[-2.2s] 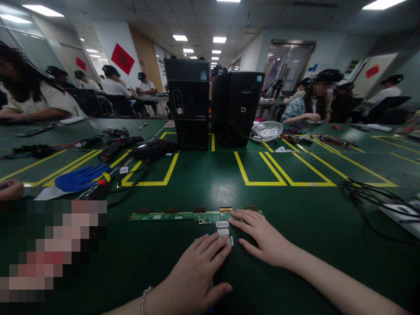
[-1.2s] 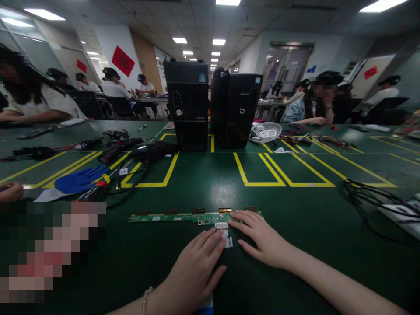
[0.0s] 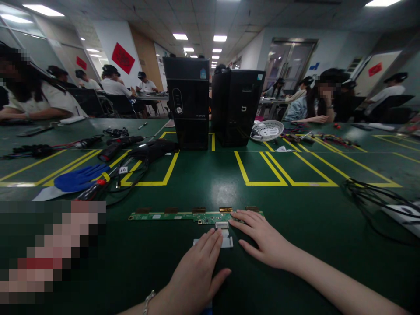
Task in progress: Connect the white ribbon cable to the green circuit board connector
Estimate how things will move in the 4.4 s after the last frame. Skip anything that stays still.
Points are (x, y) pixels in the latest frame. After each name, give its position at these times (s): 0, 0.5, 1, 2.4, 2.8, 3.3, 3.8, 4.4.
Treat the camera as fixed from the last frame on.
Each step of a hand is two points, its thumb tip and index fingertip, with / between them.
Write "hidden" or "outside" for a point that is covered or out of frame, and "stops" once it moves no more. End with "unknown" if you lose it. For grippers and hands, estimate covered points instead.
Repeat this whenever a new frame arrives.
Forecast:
white ribbon cable: (224, 242) (225, 241) (227, 241) (229, 242) (229, 242) (229, 242) (207, 255) (207, 255)
left hand: (228, 271)/(224, 237) (228, 271)/(225, 236) (232, 273)/(229, 238) (236, 282)/(234, 238) (236, 281)/(233, 238) (233, 276)/(236, 239) (202, 236)/(209, 232) (186, 257)/(201, 239)

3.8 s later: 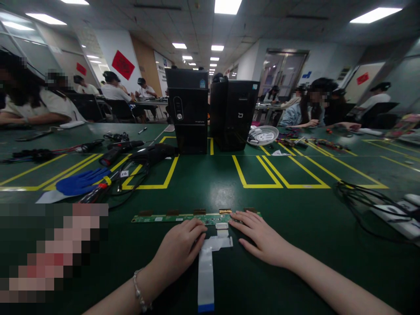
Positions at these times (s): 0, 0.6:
left hand: (203, 236)/(209, 233) (187, 256)/(201, 239)

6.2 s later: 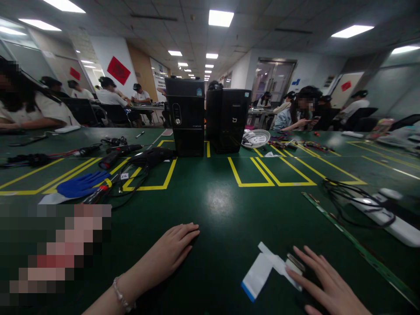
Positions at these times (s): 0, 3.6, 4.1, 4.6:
white ribbon cable: (268, 262) (210, 279) stops
long green circuit board: (351, 238) hidden hidden (254, 234)

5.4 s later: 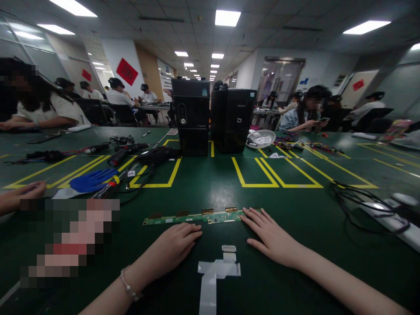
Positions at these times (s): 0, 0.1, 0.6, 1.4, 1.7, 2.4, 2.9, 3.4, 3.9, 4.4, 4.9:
white ribbon cable: (211, 276) (211, 276) (222, 271) (229, 234) (229, 232) (229, 232) stops
left hand: (191, 244)/(204, 235) (192, 244)/(204, 236) (215, 272)/(231, 257) (240, 279)/(240, 241) (239, 282)/(238, 239) (236, 273)/(237, 237) (237, 271)/(237, 236) (237, 269)/(236, 235) (238, 264)/(236, 233) stops
right hand: (247, 240)/(241, 216) (244, 238)/(239, 215) (244, 235)/(239, 216) (245, 234)/(238, 217) (242, 233)/(235, 217) unknown

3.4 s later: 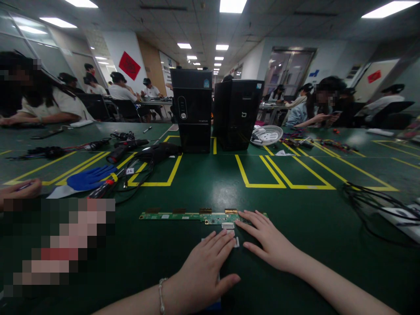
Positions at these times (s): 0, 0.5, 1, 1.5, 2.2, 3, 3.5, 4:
white ribbon cable: (232, 238) (233, 239) (233, 240) (234, 240) (227, 246) (212, 253) stops
left hand: (239, 282)/(238, 242) (240, 277)/(238, 239) (238, 274)/(238, 239) (240, 274)/(237, 236) (232, 254)/(239, 238) (193, 244)/(205, 240) (191, 243)/(203, 239) (190, 243)/(202, 241)

